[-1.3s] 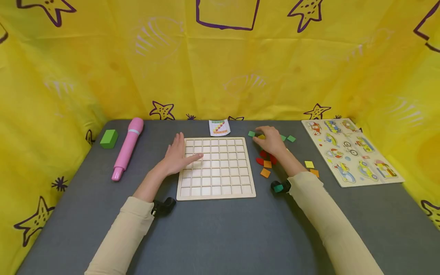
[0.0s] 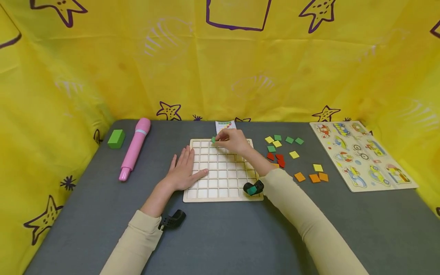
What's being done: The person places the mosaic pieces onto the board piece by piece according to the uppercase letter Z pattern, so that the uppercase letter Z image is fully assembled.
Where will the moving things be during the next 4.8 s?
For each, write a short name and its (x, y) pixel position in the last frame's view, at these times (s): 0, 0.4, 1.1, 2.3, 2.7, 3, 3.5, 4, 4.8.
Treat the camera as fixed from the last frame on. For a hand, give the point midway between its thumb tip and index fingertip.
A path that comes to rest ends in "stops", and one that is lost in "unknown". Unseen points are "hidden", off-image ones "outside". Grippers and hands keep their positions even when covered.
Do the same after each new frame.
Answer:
green square tile: (214, 140) (204, 144) stops
green square tile: (278, 137) (278, 137) (278, 137) (264, 133) (221, 142) (213, 144) stops
green square tile: (272, 148) (272, 148) (272, 148) (272, 148) (272, 148) (272, 148) (272, 148) (272, 148) (261, 145)
left hand: (197, 159) (197, 162) (193, 173) unknown
right hand: (214, 142) (203, 145) (230, 136) (263, 135) (223, 144) (212, 146) (220, 141) (265, 143) (259, 146)

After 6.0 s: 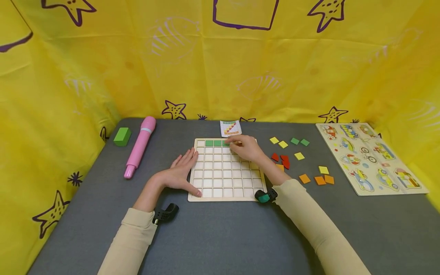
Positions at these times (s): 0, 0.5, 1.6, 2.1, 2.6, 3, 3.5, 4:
green square tile: (295, 141) (295, 141) (292, 142) (269, 138) (240, 141) (234, 143) stops
right hand: (226, 144) (260, 147) (293, 143) (271, 141) (241, 144) (234, 145) (243, 142) (284, 142)

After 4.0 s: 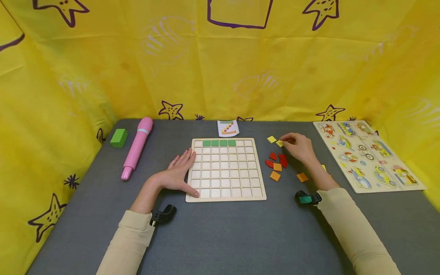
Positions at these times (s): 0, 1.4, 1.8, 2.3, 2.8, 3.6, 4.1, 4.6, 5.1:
red quarter-circle tile: (273, 156) (273, 156) (273, 156) (273, 156) (273, 156) (268, 154) (267, 152) (247, 150) (241, 150)
right hand: (282, 141) (243, 144) (238, 144) (243, 145) (270, 149) (269, 154) (267, 154) (246, 153) (239, 149)

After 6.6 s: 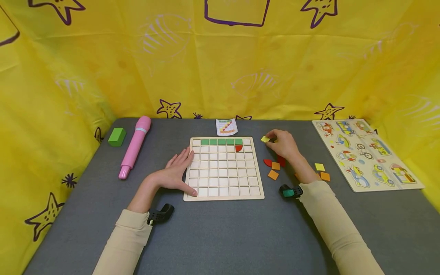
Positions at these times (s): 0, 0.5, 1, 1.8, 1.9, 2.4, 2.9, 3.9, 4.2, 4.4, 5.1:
yellow square tile: (265, 139) (246, 140) (231, 148) stops
red quarter-circle tile: (267, 162) (267, 162) (267, 162) (267, 162) (267, 162) (267, 161) (266, 161) (235, 155) (231, 156) stops
right hand: (266, 140) (246, 143) (231, 150) (242, 148) (249, 149) (265, 161) (264, 162) (233, 157) (229, 157) (229, 156) (238, 151)

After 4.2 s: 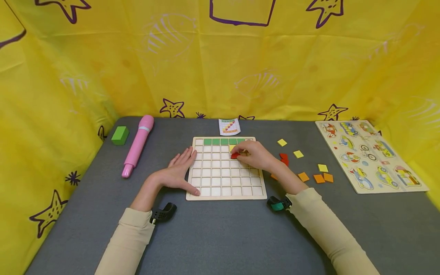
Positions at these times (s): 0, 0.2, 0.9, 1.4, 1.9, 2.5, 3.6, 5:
yellow square tile: (282, 142) (282, 142) (282, 142) (282, 142) (276, 143) (256, 147) (225, 155) (225, 155)
right hand: (232, 156) (232, 156) (241, 150) (277, 142) (275, 144) (254, 146) (223, 156) (288, 162)

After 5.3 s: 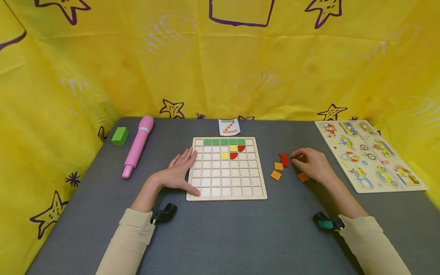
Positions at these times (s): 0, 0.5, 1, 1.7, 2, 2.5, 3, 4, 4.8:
red quarter-circle tile: (285, 163) (285, 163) (283, 162) (255, 159) (234, 163) (226, 164) stops
yellow square tile: hidden (294, 154) (294, 154) (294, 155) (294, 155) (294, 155) (294, 155) (293, 154) (279, 153)
right hand: (292, 159) (294, 159) (284, 163) (255, 162) (234, 165) (223, 164) (226, 161) (293, 157) (281, 155)

